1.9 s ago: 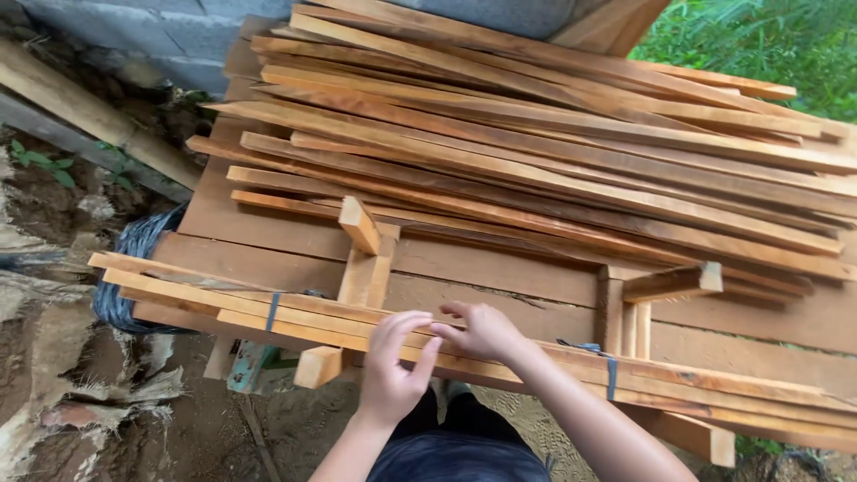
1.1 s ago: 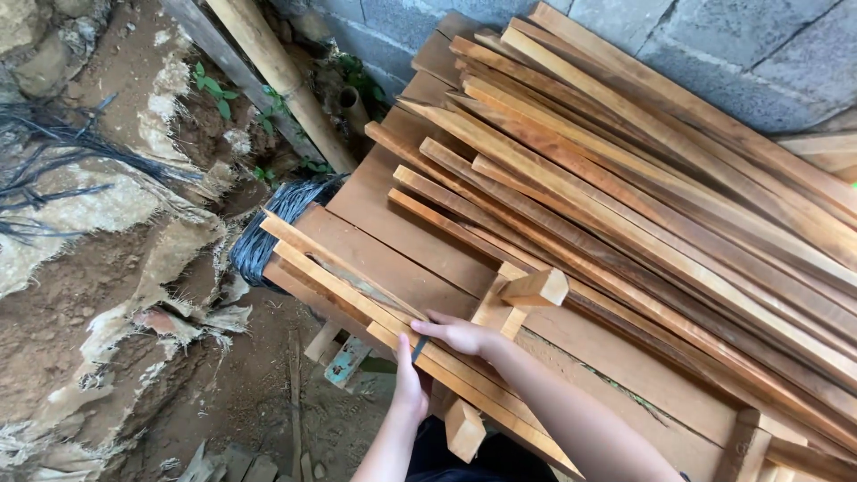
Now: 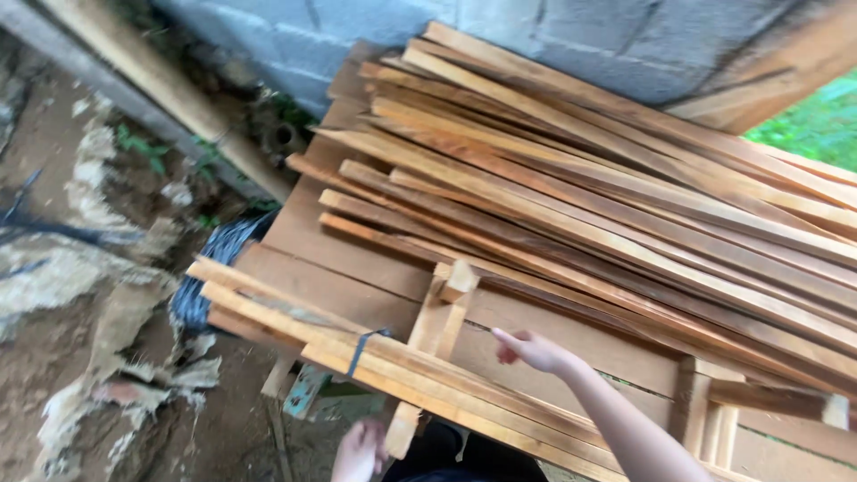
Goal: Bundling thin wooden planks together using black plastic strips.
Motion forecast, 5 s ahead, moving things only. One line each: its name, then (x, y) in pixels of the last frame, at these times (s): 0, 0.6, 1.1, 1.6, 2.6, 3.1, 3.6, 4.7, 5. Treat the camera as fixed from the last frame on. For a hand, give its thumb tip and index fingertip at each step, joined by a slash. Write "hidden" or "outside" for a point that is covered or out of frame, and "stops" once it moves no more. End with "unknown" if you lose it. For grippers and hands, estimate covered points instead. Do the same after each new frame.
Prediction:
tied bundle of thin wooden planks: (509, 420) (521, 403) (519, 399) (521, 383) (561, 402) (572, 406) (545, 405) (572, 428) (567, 419)
left hand: (379, 420)/(384, 424) (492, 396)/(497, 400) (499, 391)/(500, 400) (491, 397)/(492, 392) (566, 387)/(556, 352) (570, 389)/(560, 354) outside/(631, 399) (588, 477)/(626, 404) (589, 477)/(627, 404)
right hand: (497, 331)/(499, 356) (530, 368)/(541, 397) (529, 367)/(529, 391) (534, 366)/(558, 368) (622, 413)/(649, 393) (637, 414)/(657, 398) outside (696, 429)/(728, 425) (677, 401)/(696, 427)

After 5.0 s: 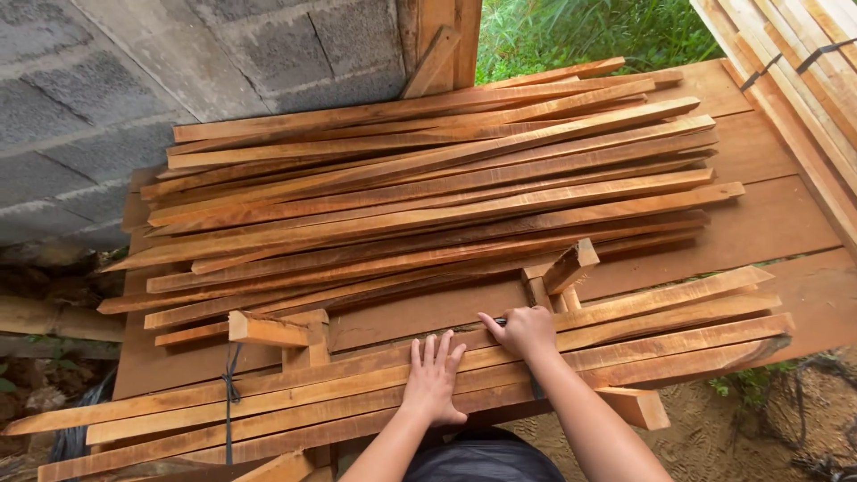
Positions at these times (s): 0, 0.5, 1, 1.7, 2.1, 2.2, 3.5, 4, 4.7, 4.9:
tied bundle of thin wooden planks: (391, 388) (381, 387) (382, 398) (375, 398) (356, 394) (370, 396) (352, 400) (385, 398) (370, 388) (366, 396)
left hand: (462, 418)/(459, 341) (459, 418)/(442, 346) (376, 438)/(350, 391) (378, 435)/(355, 389) (133, 475)/(120, 466) (128, 479)/outside (206, 436)/(239, 435) outside (321, 418)/(343, 414) (319, 417)/(336, 417)
right hand: (481, 316)/(511, 324) (434, 330)/(448, 321) (354, 380)/(382, 351) (354, 381)/(368, 346) (238, 405)/(243, 375) (227, 408)/(248, 373) (231, 401)/(245, 365) (443, 360)/(458, 334) (461, 354)/(468, 326) (470, 362)/(468, 329)

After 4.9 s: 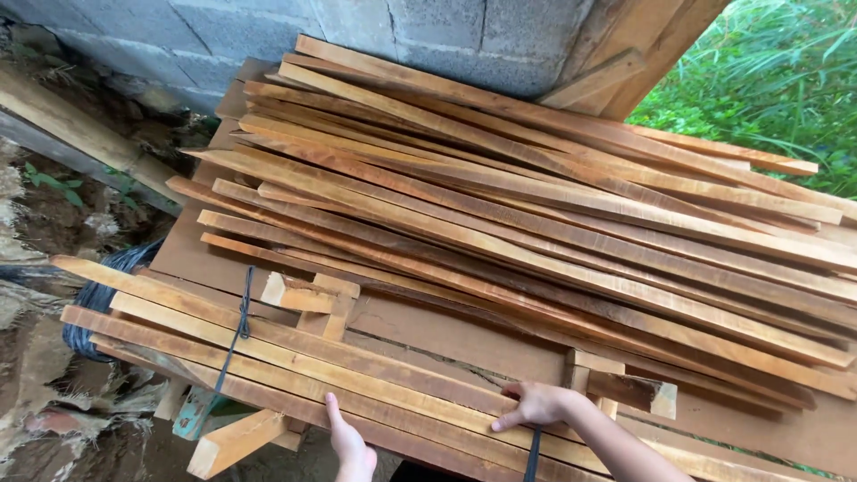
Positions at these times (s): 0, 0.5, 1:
tied bundle of thin wooden planks: (378, 399) (384, 396) (387, 427)
left hand: (328, 395)/(341, 395) (328, 391)/(338, 391) (314, 426)/(333, 408)
right hand: (495, 431)/(504, 385) (481, 416)/(494, 376) (506, 431)/(527, 373)

